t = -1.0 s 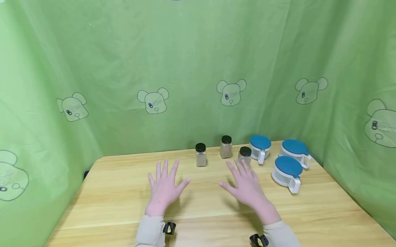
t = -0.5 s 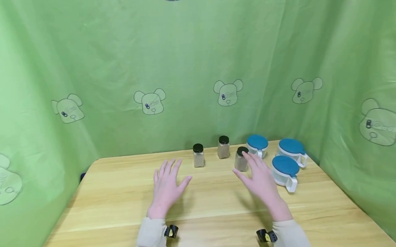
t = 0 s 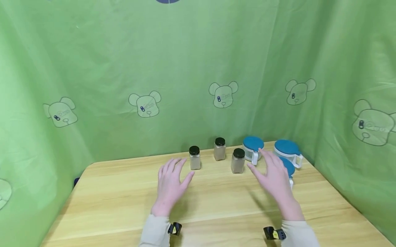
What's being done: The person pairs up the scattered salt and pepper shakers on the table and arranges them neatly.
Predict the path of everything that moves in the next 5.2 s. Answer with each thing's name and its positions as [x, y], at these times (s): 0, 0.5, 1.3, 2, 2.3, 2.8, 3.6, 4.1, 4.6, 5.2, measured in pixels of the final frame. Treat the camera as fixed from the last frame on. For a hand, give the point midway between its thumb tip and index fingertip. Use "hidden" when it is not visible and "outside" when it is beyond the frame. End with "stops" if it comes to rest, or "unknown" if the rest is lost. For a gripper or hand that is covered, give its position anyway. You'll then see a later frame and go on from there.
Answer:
white seasoning pot with blue lid: [289, 169] [289, 169] [289, 169] [280, 164] stops
left hand: [200, 164] [205, 155] [207, 146] [205, 148] [206, 151] stops
right hand: [263, 156] [278, 155] [290, 162] [293, 165] unknown

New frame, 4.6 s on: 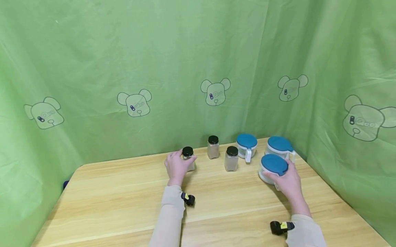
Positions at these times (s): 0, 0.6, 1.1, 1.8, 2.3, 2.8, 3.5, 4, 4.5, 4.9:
glass shaker with black cap: [189, 158] [189, 158] [188, 158] [188, 158] [186, 158] [185, 158] [179, 158] [173, 161] [166, 164] [160, 166]
white seasoning pot with blue lid: [273, 169] [274, 169] [274, 169] [275, 166] [274, 163] [268, 160] [257, 158] [250, 158] [241, 160] [234, 161]
left hand: [201, 152] [201, 152] [200, 152] [200, 151] [199, 151] [197, 151] [193, 151] [187, 154] [180, 157] [174, 159]
right hand: [284, 164] [285, 164] [286, 165] [286, 161] [285, 158] [279, 155] [268, 153] [259, 154] [251, 154] [244, 156]

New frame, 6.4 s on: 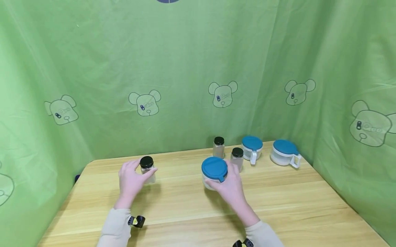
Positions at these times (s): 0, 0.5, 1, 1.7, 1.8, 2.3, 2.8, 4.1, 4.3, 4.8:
glass shaker with black cap: [148, 169] [145, 170] [143, 169] [135, 169] [134, 169] [127, 170] [124, 171] [117, 176] [115, 176] [114, 179]
white seasoning pot with blue lid: [214, 173] [204, 174] [192, 175] [179, 176] [177, 176] [169, 177] [162, 178] [142, 180] [141, 181] [139, 182]
left hand: [162, 164] [158, 163] [156, 163] [148, 163] [147, 164] [141, 163] [137, 164] [129, 169] stops
right hand: [224, 168] [215, 170] [202, 170] [190, 172] [188, 172] [179, 173] [174, 173] [154, 175] [153, 176] [150, 177]

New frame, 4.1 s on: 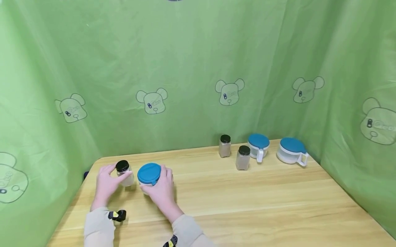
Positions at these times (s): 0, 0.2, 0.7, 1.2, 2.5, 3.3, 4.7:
glass shaker with black cap: [125, 173] [124, 174] [123, 176] [121, 178] stops
white seasoning pot with blue lid: [150, 178] [149, 178] [146, 178] [143, 180] stops
left hand: [137, 166] [136, 167] [135, 169] [134, 171] [132, 174] [131, 174] [129, 164]
right hand: [162, 172] [160, 173] [158, 175] [155, 176] [151, 176] [149, 176] [156, 170]

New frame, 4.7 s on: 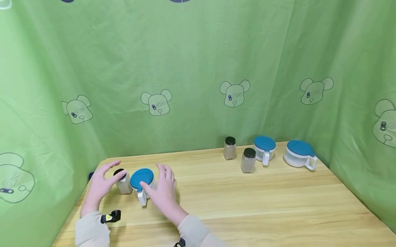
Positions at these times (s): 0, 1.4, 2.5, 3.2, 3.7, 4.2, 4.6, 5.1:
left hand: [133, 165] [153, 164] [174, 168] [185, 173] [193, 177] [199, 179] [203, 179] [208, 179]
right hand: [160, 171] [182, 173] [201, 171] [214, 170] [222, 171] [230, 174] [234, 173] [240, 168]

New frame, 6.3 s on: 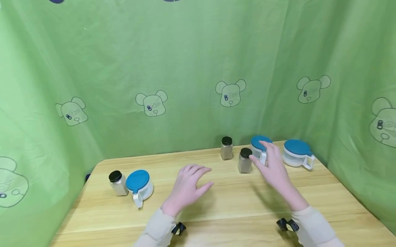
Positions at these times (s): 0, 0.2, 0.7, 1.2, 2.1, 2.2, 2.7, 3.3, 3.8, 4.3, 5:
left hand: [221, 175] [226, 172] [240, 164] [252, 156] [257, 154] [257, 154] [255, 153] [255, 152] [256, 154] stops
right hand: [264, 148] [270, 145] [282, 141] [296, 138] [308, 141] [308, 142] [310, 145] [310, 145] [309, 146] [307, 148] [308, 149]

